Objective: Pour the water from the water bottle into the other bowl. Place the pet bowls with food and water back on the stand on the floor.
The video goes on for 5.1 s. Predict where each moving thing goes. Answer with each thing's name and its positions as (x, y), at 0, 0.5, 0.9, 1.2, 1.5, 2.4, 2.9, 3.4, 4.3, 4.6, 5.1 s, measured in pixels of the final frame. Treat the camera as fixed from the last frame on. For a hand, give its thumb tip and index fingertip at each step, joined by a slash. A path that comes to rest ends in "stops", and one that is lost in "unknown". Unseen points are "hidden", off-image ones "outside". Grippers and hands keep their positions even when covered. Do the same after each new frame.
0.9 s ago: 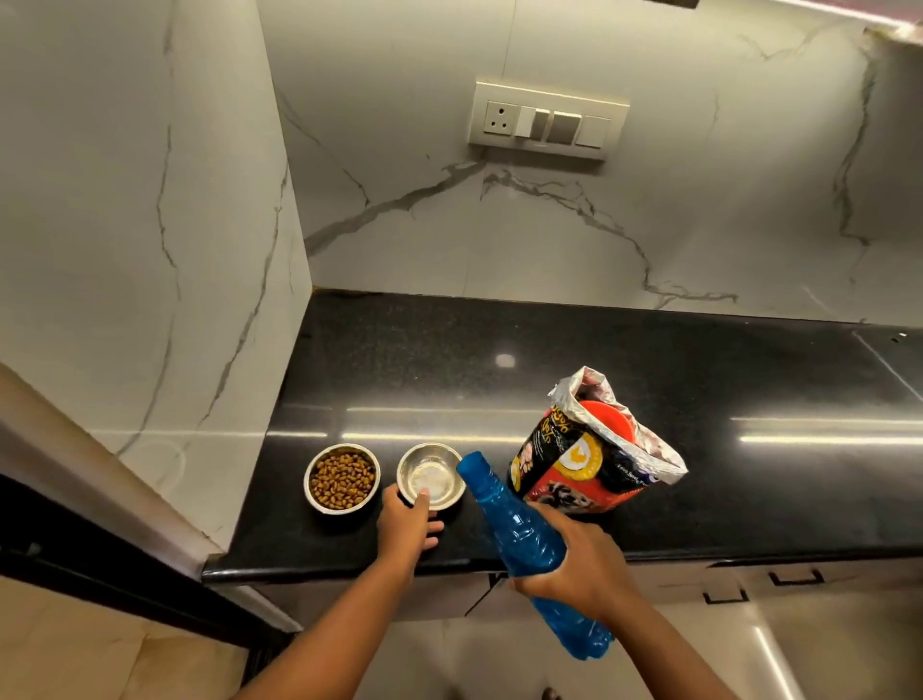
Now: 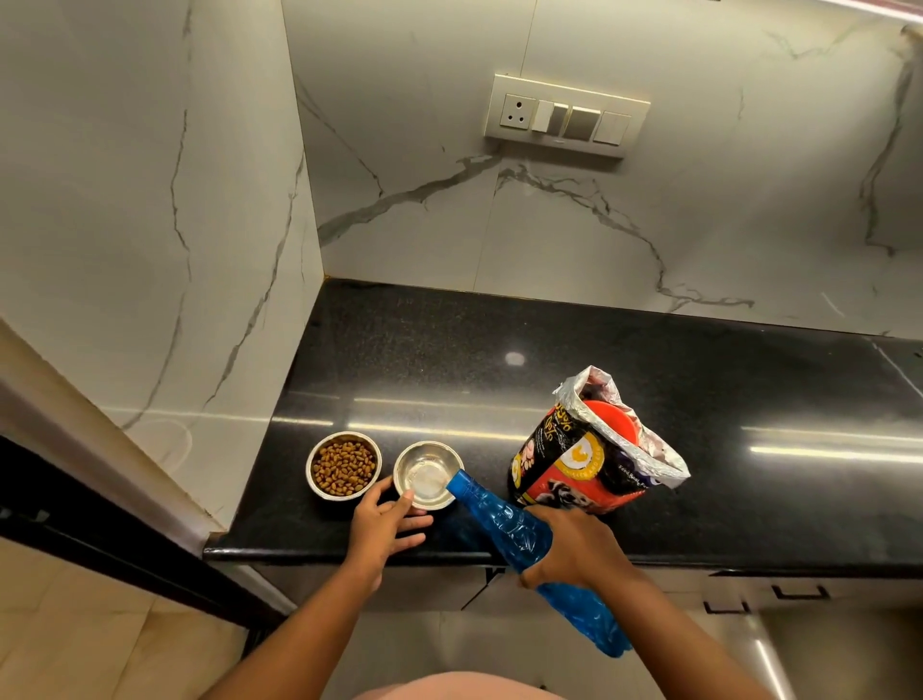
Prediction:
blue plastic water bottle: (537, 560) (540, 562) (538, 562) (539, 561) (541, 560) (541, 563) (600, 580) (769, 535) (738, 472) stops
left hand: (412, 494)/(400, 478) (410, 495)/(398, 479) (410, 497)/(398, 479) (410, 497)/(397, 479) (410, 497)/(398, 481) (396, 502)/(398, 504) (520, 544)/(528, 543) (696, 547)/(688, 522) (694, 535)/(678, 502) (636, 555)/(632, 536) (408, 523)/(410, 539)
right hand: (517, 581)/(520, 508) (515, 583)/(519, 509) (514, 583)/(518, 507) (515, 584)/(519, 511) (517, 580)/(520, 510) (517, 592)/(520, 519) (573, 619)/(596, 535) (740, 555)/(780, 511) (710, 532)/(736, 515) (657, 586)/(659, 580) (523, 558)/(527, 547)

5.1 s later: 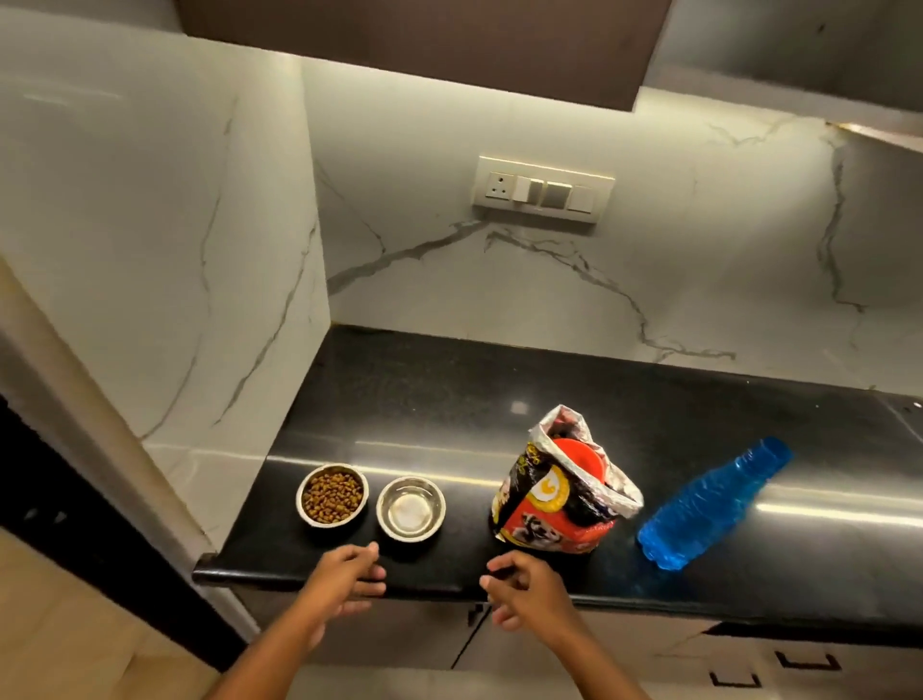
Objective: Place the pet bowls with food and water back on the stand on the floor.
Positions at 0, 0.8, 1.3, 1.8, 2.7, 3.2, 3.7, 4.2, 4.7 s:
steel bowl of kibble: (332, 495) (324, 496) (326, 502) (300, 552) outside outside outside outside outside
steel water bowl: (411, 508) (404, 507) (406, 507) (410, 517) outside outside outside outside outside
left hand: (377, 549)/(379, 566) (300, 525)/(294, 506) (305, 529)/(302, 508) (288, 591)/(267, 570) outside outside outside outside outside
right hand: (484, 584)/(490, 574) (418, 526)/(431, 510) (427, 528)/(431, 505) (440, 529)/(437, 506) outside/(99, 687) outside outside outside outside

